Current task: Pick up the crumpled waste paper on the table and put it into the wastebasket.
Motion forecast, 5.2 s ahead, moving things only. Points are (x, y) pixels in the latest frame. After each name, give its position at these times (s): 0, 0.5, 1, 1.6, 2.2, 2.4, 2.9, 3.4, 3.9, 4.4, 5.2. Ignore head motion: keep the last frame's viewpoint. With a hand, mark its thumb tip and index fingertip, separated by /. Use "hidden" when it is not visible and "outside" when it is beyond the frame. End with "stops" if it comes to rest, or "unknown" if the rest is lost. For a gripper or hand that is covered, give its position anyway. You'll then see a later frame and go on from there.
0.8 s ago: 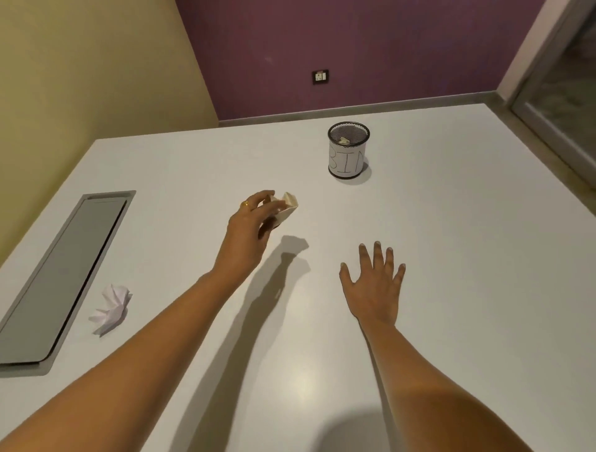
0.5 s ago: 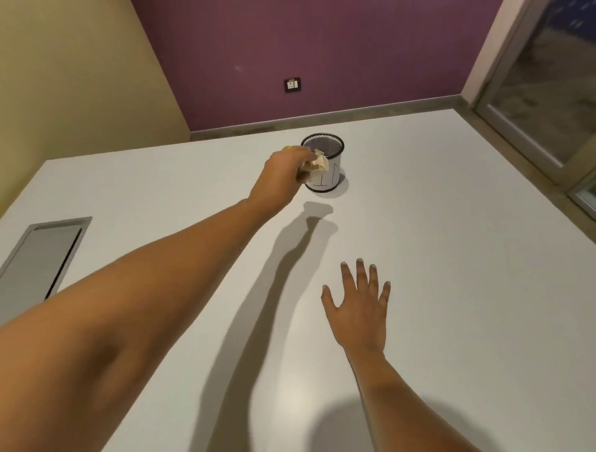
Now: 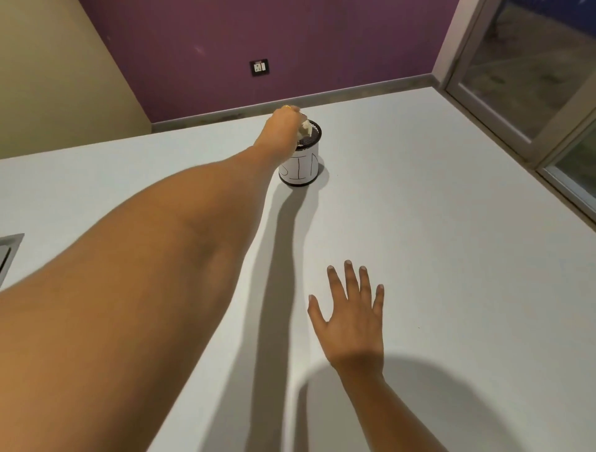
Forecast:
crumpled white paper: outside outside outside outside (9, 432) (21, 429) (211, 314) (270, 237) (287, 128) (286, 132) hidden
left hand: (290, 133)/(298, 125) (322, 145)/(297, 143) (322, 144)/(309, 136) (224, 250)/(215, 229) (25, 419)/outside (18, 424)/(21, 405) (219, 310)/(220, 287) (278, 235)/(280, 214) (254, 181)/(246, 166) (233, 225)/(219, 210) (233, 225)/(219, 210)
right hand: (313, 296)/(333, 266) (314, 299)/(334, 269) (315, 297)/(333, 268) (314, 297)/(334, 267) (315, 299)/(334, 269) (315, 298)/(334, 268) (297, 304)/(326, 264) (278, 263)/(274, 223) (302, 127)/(293, 117) (296, 128)/(298, 129) (297, 137)/(301, 129)

